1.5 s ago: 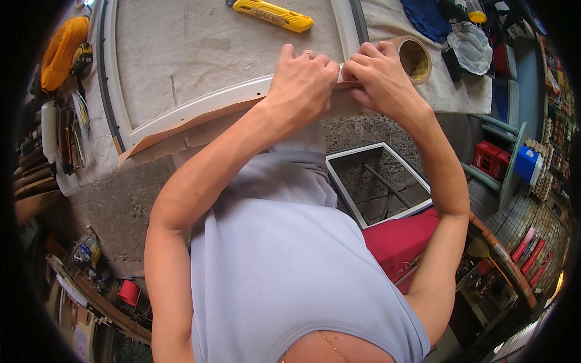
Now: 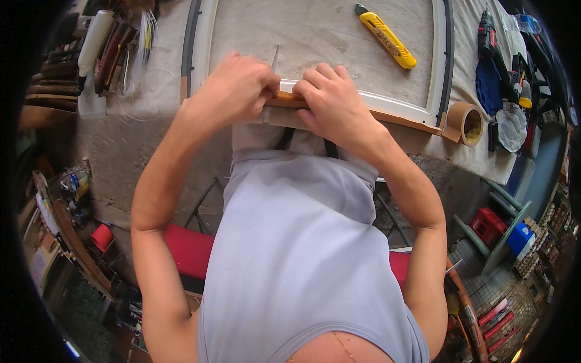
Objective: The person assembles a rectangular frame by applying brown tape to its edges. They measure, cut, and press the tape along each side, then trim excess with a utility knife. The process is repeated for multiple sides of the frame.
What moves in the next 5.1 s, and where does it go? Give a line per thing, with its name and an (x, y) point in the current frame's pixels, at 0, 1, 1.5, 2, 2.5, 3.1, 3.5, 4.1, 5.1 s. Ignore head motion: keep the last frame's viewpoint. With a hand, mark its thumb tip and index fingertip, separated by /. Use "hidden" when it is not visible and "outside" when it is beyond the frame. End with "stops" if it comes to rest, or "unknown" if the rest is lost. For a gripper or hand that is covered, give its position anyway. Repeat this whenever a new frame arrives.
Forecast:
strip of brown tape: (296, 101) (273, 100) (308, 105) (307, 104) (308, 104) (305, 103) (318, 101) (335, 104) (382, 117)
left hand: (264, 94)/(269, 92) (212, 91)/(217, 90) (195, 94)/(199, 91) (195, 93)/(199, 94) (187, 103)/(189, 100) (266, 161)/(270, 133) (315, 130)/(325, 100) (321, 102)/(327, 93) (418, 116)/(424, 98)
right hand: (301, 111)/(301, 97) (268, 107)/(262, 95) (234, 99)/(227, 93) (232, 102)/(223, 95) (232, 104)/(229, 102) (314, 135)/(319, 118) (326, 116)/(333, 104) (384, 128)/(402, 115) (396, 130)/(443, 124)

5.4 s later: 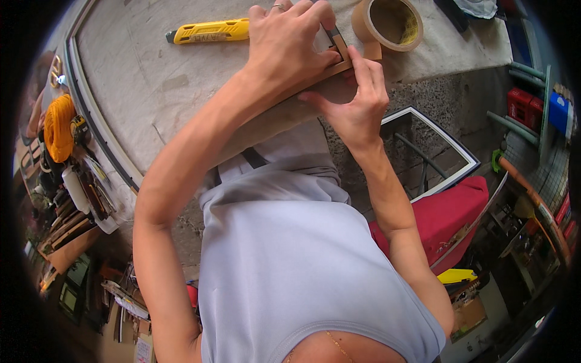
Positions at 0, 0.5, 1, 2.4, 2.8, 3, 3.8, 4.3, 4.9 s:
strip of brown tape: (271, 102) (236, 120) (210, 133) (223, 122) (245, 114) (253, 113) (237, 114) (212, 128) (207, 134)
left hand: (331, 52)/(325, 24) (254, 98)/(241, 71) (166, 167)/(153, 146) (221, 121)/(206, 115) (301, 74)/(273, 67) (327, 60)/(293, 55) (292, 83)/(255, 68) (167, 164)/(139, 140) (142, 184)/(131, 136)
right hand: (303, 96)/(349, 46) (304, 86)/(349, 43) (321, 74)/(361, 39) (316, 78)/(358, 40) (308, 83)/(351, 43) (307, 85)/(350, 43) (310, 78)/(350, 39) (321, 73)/(357, 38) (327, 71)/(358, 38)

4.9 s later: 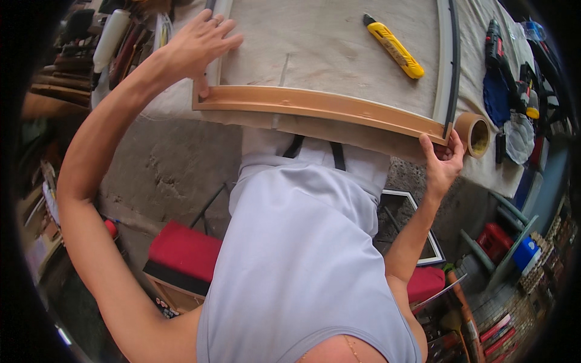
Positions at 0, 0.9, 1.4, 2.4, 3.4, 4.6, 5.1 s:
yellow utility knife: (395, 47) (395, 47) (395, 47) (395, 47) (445, 170) (336, 130) (214, 148)
strip of brown tape: (322, 105) (325, 113) (319, 119) (327, 113) (327, 114) (302, 104) (302, 104)
left hand: (193, 91)/(232, 41) (247, 100)/(251, 86) (276, 106)/(284, 84) (320, 104)/(322, 81) (427, 122)/(421, 118) (212, 81)/(204, 58) (213, 87)/(200, 69)
right hand: (423, 135)/(448, 129) (392, 124)/(400, 120) (367, 120)/(364, 108) (393, 55)/(400, 36) (441, 177)/(455, 164) (354, 138)/(333, 120) (209, 151)/(211, 143)

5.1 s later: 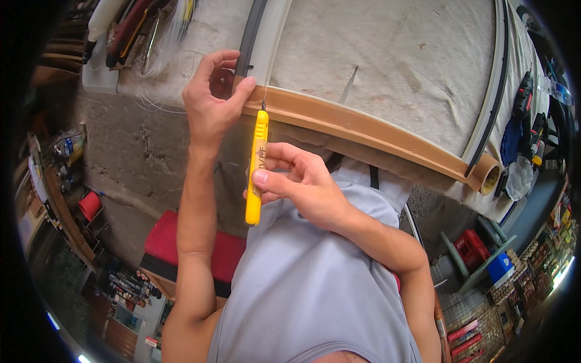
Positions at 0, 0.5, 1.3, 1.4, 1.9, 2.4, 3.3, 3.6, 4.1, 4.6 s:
yellow utility knife: (257, 165) (243, 164) (243, 167) (247, 167) (443, 182) (455, 176) (452, 177) (450, 183) (442, 182) (447, 187)
strip of brown tape: (359, 125) (359, 125) (359, 125) (359, 125) (362, 127) (370, 130) (385, 136) (395, 141) (397, 140) (411, 146)
left hand: (250, 79)/(237, 54) (249, 81)/(236, 59) (249, 79)/(236, 57) (249, 78)/(237, 57) (253, 94)/(256, 89) (280, 110)/(284, 97) (409, 173)/(420, 145) (433, 179)/(434, 153) (447, 180)/(447, 154) (395, 151)/(401, 132)
right hand: (256, 174)/(247, 153) (241, 167)/(233, 150) (239, 168)/(234, 158) (244, 169)/(237, 156) (448, 182)/(442, 159) (436, 167)/(445, 167) (431, 166)/(441, 166) (429, 170)/(441, 169) (424, 169)/(435, 168) (430, 168)/(442, 172)

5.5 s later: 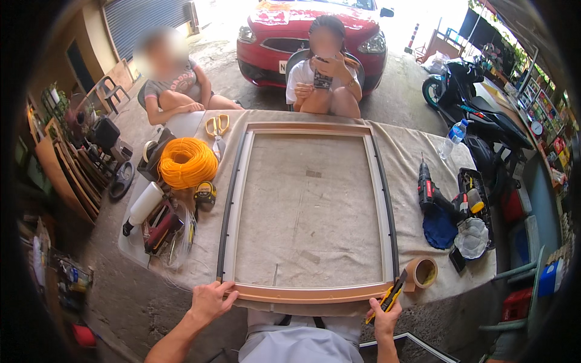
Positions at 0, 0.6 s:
yellow utility knife: (387, 300) (383, 281)
left hand: (235, 293)/(233, 288) (221, 282)/(213, 265)
right hand: (372, 300)/(381, 297) (375, 285)/(381, 268)

